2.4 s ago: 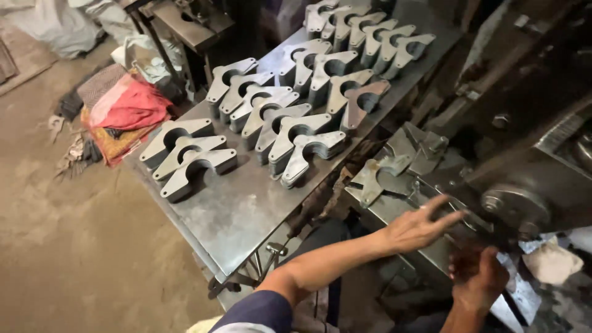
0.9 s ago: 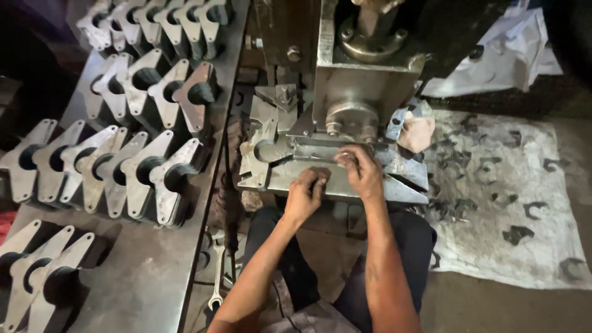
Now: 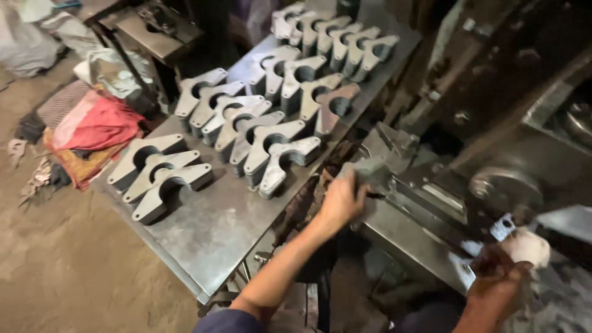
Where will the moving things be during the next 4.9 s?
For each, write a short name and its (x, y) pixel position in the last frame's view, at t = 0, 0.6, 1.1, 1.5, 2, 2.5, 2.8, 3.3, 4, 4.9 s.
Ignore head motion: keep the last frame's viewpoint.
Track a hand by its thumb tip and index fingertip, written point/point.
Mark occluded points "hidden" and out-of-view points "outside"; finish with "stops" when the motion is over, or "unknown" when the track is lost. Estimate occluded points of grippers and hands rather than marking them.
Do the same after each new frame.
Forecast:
notched steel bracket plate with rust spot: (354, 174) (379, 208) (412, 215) (411, 208) (412, 211) (417, 210) (461, 220) (456, 223) (468, 228) hidden
notched steel bracket plate: hidden (354, 174) (354, 174) (354, 174) (354, 174) (354, 174) (354, 174) (336, 169) (360, 212) (410, 204)
left hand: (367, 187)/(355, 176) (376, 208)/(370, 207) (391, 251)/(390, 249) (381, 271)/(381, 271) (392, 247)/(396, 234) (406, 196)/(412, 195) (409, 232)/(421, 228) (335, 178)/(324, 163) (356, 199)/(352, 199) (413, 202)/(400, 209)
right hand: (533, 265)/(498, 248) (382, 230)/(370, 239) (421, 232)/(412, 238) (419, 221)/(410, 230) (436, 218)/(414, 219) (461, 238)/(448, 225) (438, 236)/(429, 230) (427, 230)/(422, 225) (445, 225)/(469, 220) (414, 223)/(405, 233)

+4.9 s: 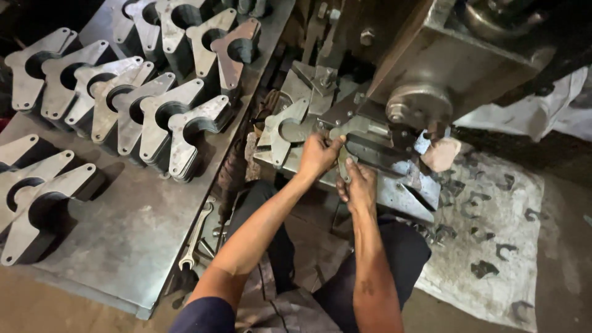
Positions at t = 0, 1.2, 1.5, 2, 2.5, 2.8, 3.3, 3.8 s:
notched steel bracket plate: (340, 143) (378, 140) (384, 133) (380, 144) (367, 138) hidden hidden hidden
notched steel bracket plate: (275, 130) (275, 130) (275, 130) (259, 119) (266, 132) (316, 154) (340, 139) (341, 140)
left hand: (342, 141)/(333, 151) (341, 166)/(347, 161) (335, 177)/(342, 175) (262, 131)/(243, 126) (261, 128)/(248, 125) (314, 153)/(310, 157) (343, 133)/(335, 144) (326, 152)/(320, 156)
right hand: (348, 160)/(342, 172) (366, 167)/(356, 161) (375, 162)/(364, 153) (366, 156)/(359, 143) (378, 153)/(379, 143) (449, 155)/(413, 149) (349, 157)/(341, 166) (352, 156)/(343, 166)

